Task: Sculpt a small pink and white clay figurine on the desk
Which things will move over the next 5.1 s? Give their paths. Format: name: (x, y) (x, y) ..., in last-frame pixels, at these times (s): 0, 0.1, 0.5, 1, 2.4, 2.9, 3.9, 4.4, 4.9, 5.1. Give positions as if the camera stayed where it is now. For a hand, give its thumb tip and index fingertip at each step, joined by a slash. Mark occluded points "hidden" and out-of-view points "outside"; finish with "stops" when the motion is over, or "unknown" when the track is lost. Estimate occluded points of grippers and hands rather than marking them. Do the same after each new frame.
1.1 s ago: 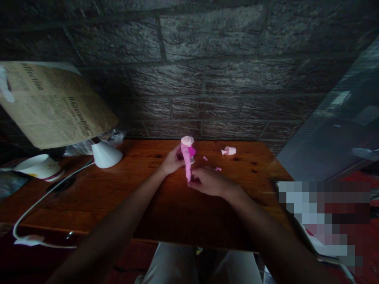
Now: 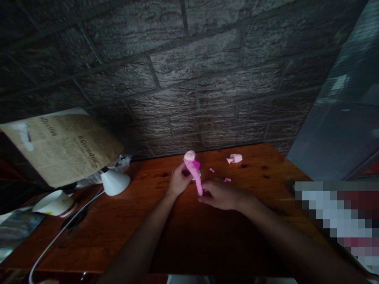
left hand: (198, 173)/(195, 167) (198, 173)/(196, 167) (195, 172)/(191, 163) (199, 173)/(196, 165) (201, 176)/(200, 168) (202, 176)/(201, 167) (203, 180)/(200, 171) (203, 182)/(201, 168) (200, 175)/(199, 167) (200, 176)/(199, 167)
right hand: (200, 200)/(204, 201) (200, 199)/(204, 201) (200, 196)/(201, 195) (200, 181)/(199, 180) (204, 202)/(206, 201) (203, 200)/(208, 203) (215, 189)/(210, 194) (214, 188)/(212, 197) (208, 192)/(206, 195) (210, 196)/(205, 195)

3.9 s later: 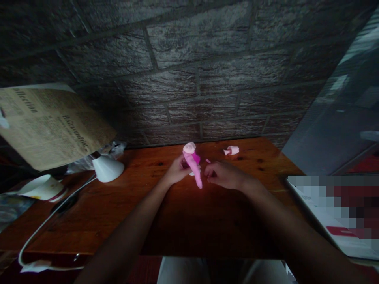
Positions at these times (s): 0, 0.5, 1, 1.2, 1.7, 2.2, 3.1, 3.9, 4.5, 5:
right hand: (210, 178)/(206, 182) (210, 177)/(207, 185) (204, 180)/(202, 183) (205, 184)/(201, 184) (197, 188)/(196, 186) (198, 193)/(195, 190) (196, 194)/(193, 191) (201, 195)/(201, 189) (210, 182)/(202, 178) (208, 173)/(205, 173)

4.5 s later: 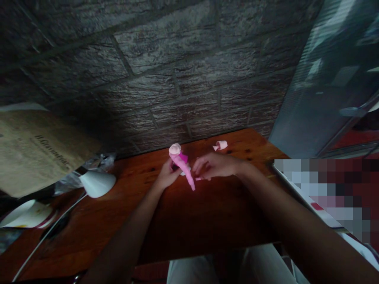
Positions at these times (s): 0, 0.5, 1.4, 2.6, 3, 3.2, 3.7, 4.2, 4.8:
left hand: (187, 166)/(185, 157) (187, 169)/(184, 158) (180, 177)/(179, 155) (180, 176)/(180, 157) (181, 176)/(180, 156) (181, 176)/(181, 157) (180, 177)/(180, 157) (182, 175)/(181, 157) (171, 164)/(166, 143)
right hand: (201, 180)/(193, 177) (199, 171)/(196, 172) (196, 174)/(194, 175) (203, 168)/(201, 172) (214, 145)/(215, 141) (223, 139)/(225, 140) (215, 146)/(218, 140) (214, 151)/(212, 142) (214, 146)/(214, 146)

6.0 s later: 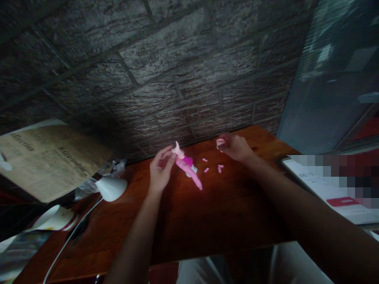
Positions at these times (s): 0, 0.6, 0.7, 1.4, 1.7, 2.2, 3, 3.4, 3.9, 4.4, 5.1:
pale pink cup-shaped clay piece: (220, 144) (222, 142) (222, 143) (222, 142) (216, 146) (217, 147) (216, 146) (217, 147) (214, 147) (212, 153) (212, 154)
left hand: (176, 155)/(173, 146) (178, 157)/(175, 147) (177, 157)/(175, 148) (180, 159)/(174, 147) (170, 163)/(166, 147) (177, 166)/(177, 161) (196, 171)/(191, 167) (197, 167)/(191, 163) (195, 167)/(189, 158) (196, 167)/(189, 159) (195, 167)/(190, 162)
right hand: (221, 145)/(219, 142) (224, 146)/(221, 141) (224, 146)/(220, 142) (222, 146)/(221, 140) (216, 151)/(214, 148) (216, 153)/(213, 144) (216, 147)/(215, 148) (216, 147)/(212, 146) (216, 155)/(212, 144) (215, 159)/(210, 151) (216, 159)/(210, 150)

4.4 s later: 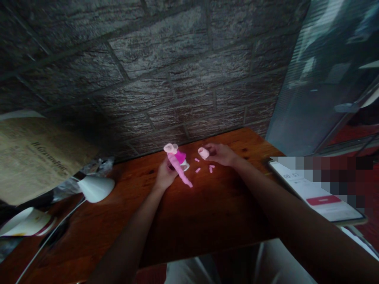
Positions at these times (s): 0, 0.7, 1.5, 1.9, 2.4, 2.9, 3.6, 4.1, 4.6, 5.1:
small pale pink clay cone: hidden hidden (181, 182) (181, 182) (181, 182) (181, 182) (172, 161) (163, 142) (170, 143) (170, 142)
right hand: (207, 159)/(202, 151) (208, 159)/(202, 150) (195, 146)/(193, 139) (175, 150)/(172, 140) (172, 150)/(169, 147) (175, 149)/(173, 144) (179, 181)/(177, 181) (162, 139)/(162, 143) (168, 141)/(166, 144) (166, 142)/(166, 141)

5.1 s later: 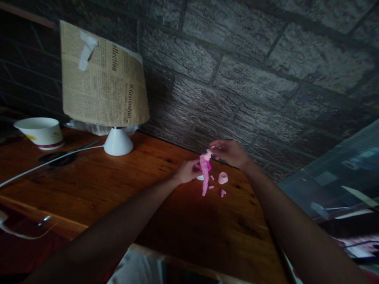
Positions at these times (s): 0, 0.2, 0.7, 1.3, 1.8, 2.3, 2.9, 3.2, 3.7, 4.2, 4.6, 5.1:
left hand: (205, 173)/(206, 168) (205, 173)/(206, 168) (204, 173)/(206, 167) (204, 173)/(206, 168) (204, 173)/(207, 167) (204, 173)/(207, 167) (203, 173)/(206, 168) (204, 174)/(207, 167) (207, 174)/(205, 170) (207, 173)/(204, 169) (205, 176)/(204, 168) (195, 178)/(195, 171)
right hand: (210, 150)/(208, 148) (209, 150)/(208, 149) (209, 151)/(208, 151) (208, 150)/(207, 151) (206, 156)/(207, 145) (205, 155)/(205, 151) (213, 164)/(213, 162) (200, 183)/(202, 182) (199, 182)/(196, 187) (192, 197)/(196, 193) (209, 191)/(207, 189) (220, 191)/(222, 196)

